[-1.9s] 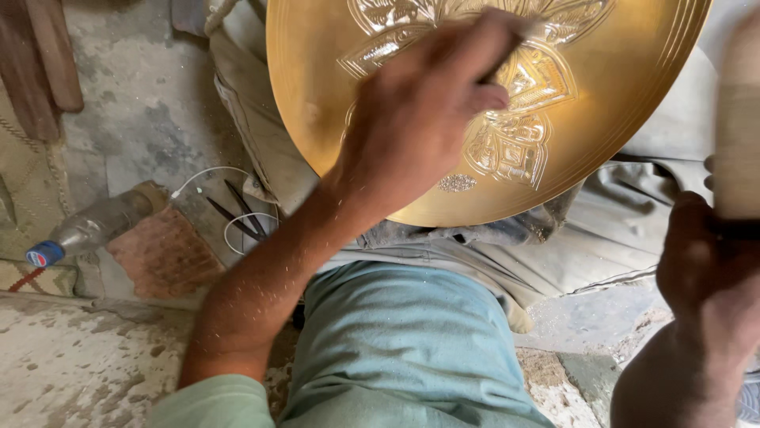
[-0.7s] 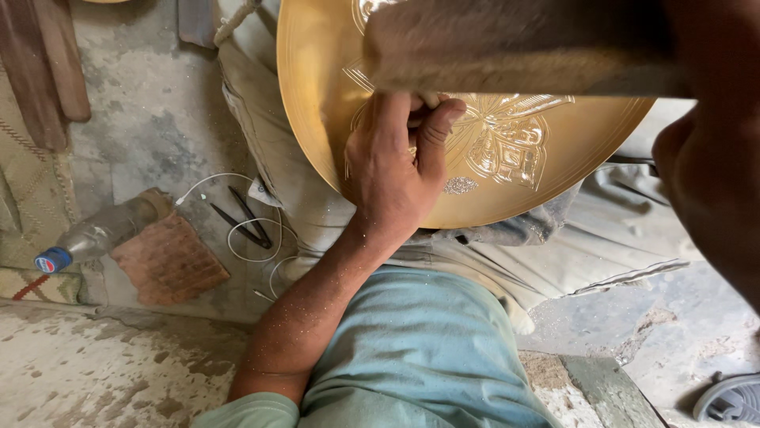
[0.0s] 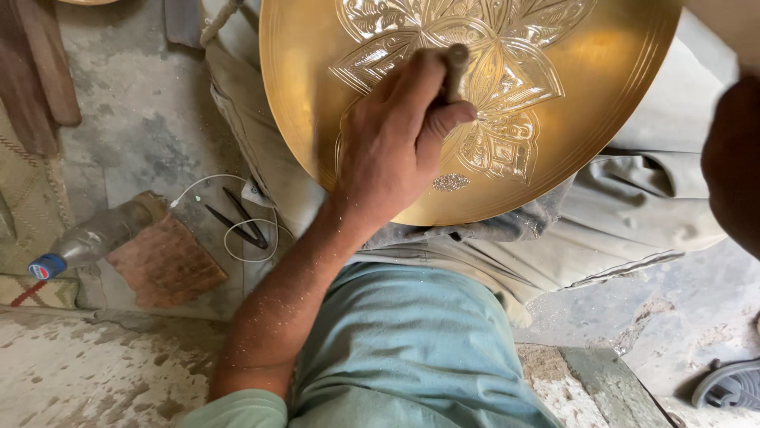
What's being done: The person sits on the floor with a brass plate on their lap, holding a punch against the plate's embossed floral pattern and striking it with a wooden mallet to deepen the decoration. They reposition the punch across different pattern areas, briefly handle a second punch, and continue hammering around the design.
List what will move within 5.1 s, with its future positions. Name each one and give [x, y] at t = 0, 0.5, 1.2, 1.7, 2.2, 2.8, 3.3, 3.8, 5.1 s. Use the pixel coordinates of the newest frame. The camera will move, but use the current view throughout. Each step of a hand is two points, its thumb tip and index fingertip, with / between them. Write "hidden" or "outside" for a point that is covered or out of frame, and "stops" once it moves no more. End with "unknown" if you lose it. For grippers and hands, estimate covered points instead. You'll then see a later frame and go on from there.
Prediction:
small metal engraving punch: [454, 78] [526, 110] [518, 107] [508, 72] [490, 69] [413, 82] [449, 77] [497, 85] [404, 131]
long wooden block mallet: [730, 30] [653, 118] [646, 154] [726, 194] [646, 60] [563, 44] [604, 58] [645, 78] [542, 85]
left hand: [478, 107]/[451, 72] [497, 119]/[532, 84] [498, 116]/[514, 86] [492, 99]/[516, 43] [483, 97]/[499, 30] [442, 93]/[406, 76] [468, 99]/[446, 66] [496, 115]/[496, 60] [442, 115]/[419, 106]
right hand: [700, 121]/[711, 97] [681, 176]/[694, 162] [657, 218]/[674, 184] [679, 207]/[685, 194] [673, 144]/[678, 128] [668, 130]/[673, 114] [667, 148]/[676, 134] [662, 164]/[673, 150] [664, 172]/[678, 161]

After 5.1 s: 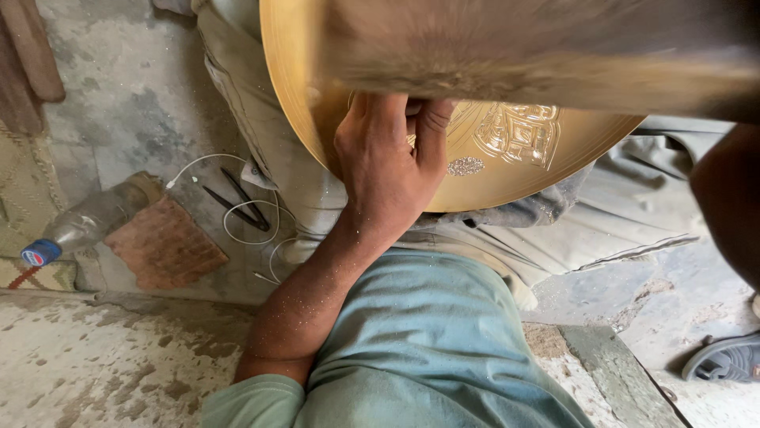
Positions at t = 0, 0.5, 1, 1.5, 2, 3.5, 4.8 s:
small metal engraving punch: [414, 108] [387, 97] [291, 134] [456, 56] [463, 47] [468, 53] [460, 69]
long wooden block mallet: [558, 57] [709, 53] [696, 208] outside outside outside [633, 13]
left hand: [457, 90]/[432, 81] [422, 106]/[400, 95] [331, 132]/[292, 114] [476, 77]/[460, 27] [482, 71]/[463, 34] [481, 87]/[468, 46] [472, 100]/[464, 56]
right hand: [682, 152]/[698, 141] [692, 156]/[708, 145] [658, 198]/[686, 190] [659, 168]/[718, 143] outside [627, 90]/outside [617, 113]/[707, 36]

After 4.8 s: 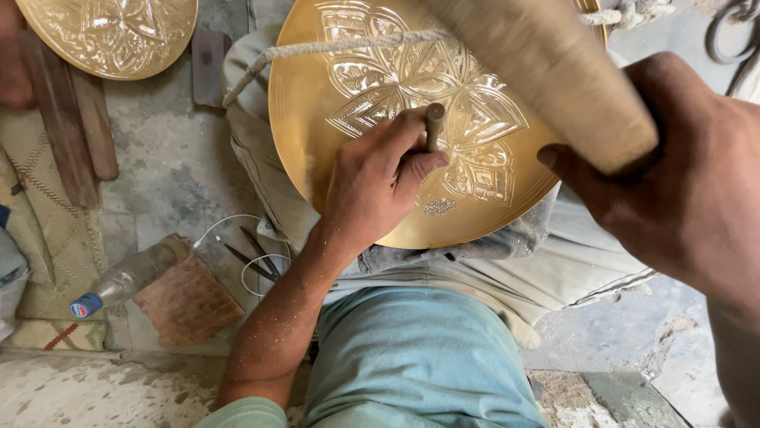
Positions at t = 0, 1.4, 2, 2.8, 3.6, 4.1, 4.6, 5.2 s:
small metal engraving punch: [432, 133] [442, 143] [448, 137] [437, 142] [433, 141] [431, 143] [431, 150] [428, 131]
long wooden block mallet: [558, 83] [534, 108] [569, 74] [642, 88] [552, 82] [516, 105] [527, 128] [691, 84]
left hand: [446, 156]/[434, 123] [451, 161]/[449, 118] [452, 162]/[449, 126] [448, 165]/[434, 136] [444, 161]/[430, 132] [442, 162]/[424, 142] [440, 162]/[433, 136] [440, 155]/[429, 118]
right hand: [565, 158]/[617, 95] [591, 143]/[607, 91] [587, 140]/[613, 86] [566, 139]/[630, 76] [594, 148]/[603, 76] [589, 156]/[594, 87] [597, 164]/[605, 110] [594, 151]/[636, 86]

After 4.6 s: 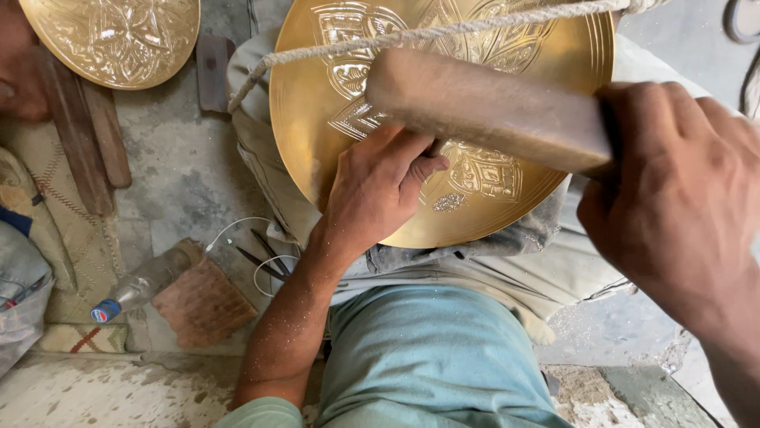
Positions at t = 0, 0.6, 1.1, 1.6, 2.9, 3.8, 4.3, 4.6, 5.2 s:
small metal engraving punch: [436, 147] [433, 128] [430, 135] [432, 132] [435, 116] [437, 118] [442, 112] [374, 149] [289, 189]
long wooden block mallet: [534, 121] [705, 70] [538, 98] [540, 99] [582, 68] [542, 85] [568, 79] [724, 119] [716, 179]
left hand: [446, 159]/[438, 133] [445, 152]/[434, 115] [443, 150]/[425, 131] [443, 149]/[430, 123] [446, 141]/[433, 109] [445, 139]/[440, 100] [447, 135]/[446, 96] [394, 153]/[383, 130] [311, 194]/[291, 173]
right hand: [608, 156]/[615, 100] [604, 143]/[648, 74] [597, 111]/[605, 51] [582, 128]/[595, 71] [611, 136]/[646, 67] [605, 124]/[618, 56] [627, 136]/[642, 88] [661, 199]/[679, 184] [650, 208]/[667, 198]

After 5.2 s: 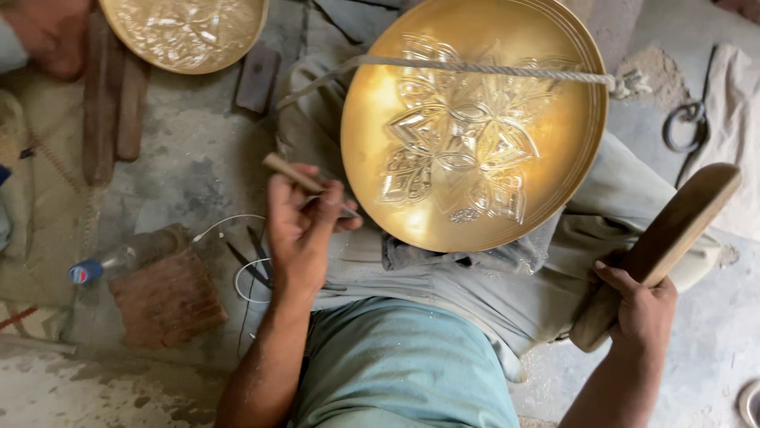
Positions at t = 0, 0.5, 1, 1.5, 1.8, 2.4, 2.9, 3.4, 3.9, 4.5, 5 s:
small metal engraving punch: [311, 185] [341, 178] [328, 178] [501, 285] [482, 247] [514, 223] [529, 170] [525, 174] [628, 246] [635, 261] [641, 206]
long wooden block mallet: [657, 253] [667, 270] [640, 274] [530, 278] stops
dark rectangular sharpening stone: [258, 80] [258, 80] [258, 80] [258, 80] [258, 80] [258, 80] [258, 80] [258, 80] [258, 80] [259, 96] outside
left hand: [332, 193]/[315, 173] [354, 191]/[351, 172] [353, 194]/[344, 175] [509, 287]/[528, 271] [481, 223]/[501, 212] [505, 207]/[515, 186] [527, 219]/[542, 204] [531, 219]/[543, 200] [242, 12]/outside [290, 88]/[259, 92] [356, 5]/outside
right hand: [606, 269]/[619, 263] [614, 290]/[619, 275] [587, 288]/[608, 286] [527, 255]/[505, 231] [498, 240]/[484, 225] [491, 230]/[493, 212] [519, 218]/[518, 215] [519, 219]/[517, 214] [660, 240]/[664, 225] [657, 255]/[653, 237] [634, 221]/[660, 190]

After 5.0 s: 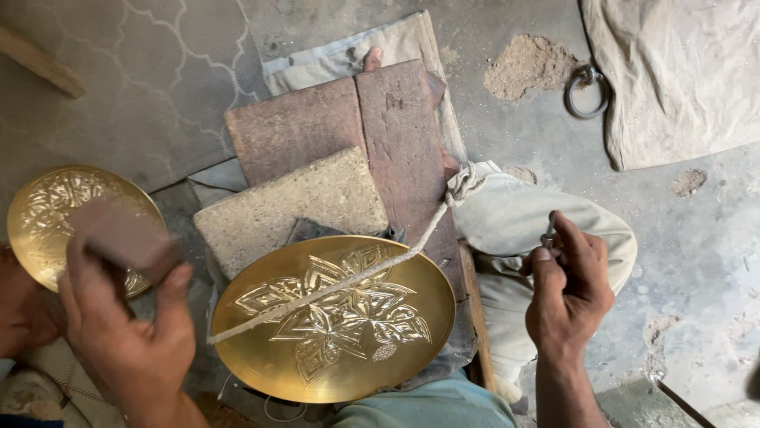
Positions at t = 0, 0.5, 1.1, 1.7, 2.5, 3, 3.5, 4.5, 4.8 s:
small metal engraving punch: [550, 241] [526, 275] [472, 245] [480, 234] [478, 217] [481, 193] [471, 151] [485, 190] [462, 134]
dark rectangular sharpening stone: [126, 238] [416, 142] [413, 169] [430, 154] [438, 151] [451, 148] [452, 148] [455, 146] [446, 148]
left hand: [199, 255]/[118, 222] [408, 153]/[442, 134] [391, 168]/[420, 134] [399, 145]/[445, 119] [415, 129]/[450, 99] [422, 105]/[457, 97] [424, 101]/[461, 94] [438, 91]/[473, 81] [425, 102]/[459, 90]
right hand: [550, 257]/[559, 221] [522, 273]/[532, 248] [482, 266]/[480, 243] [497, 248]/[494, 232] [495, 227]/[487, 209] [498, 201]/[489, 189] [497, 181]/[487, 169] [504, 201]/[493, 191] [495, 169]/[484, 159]

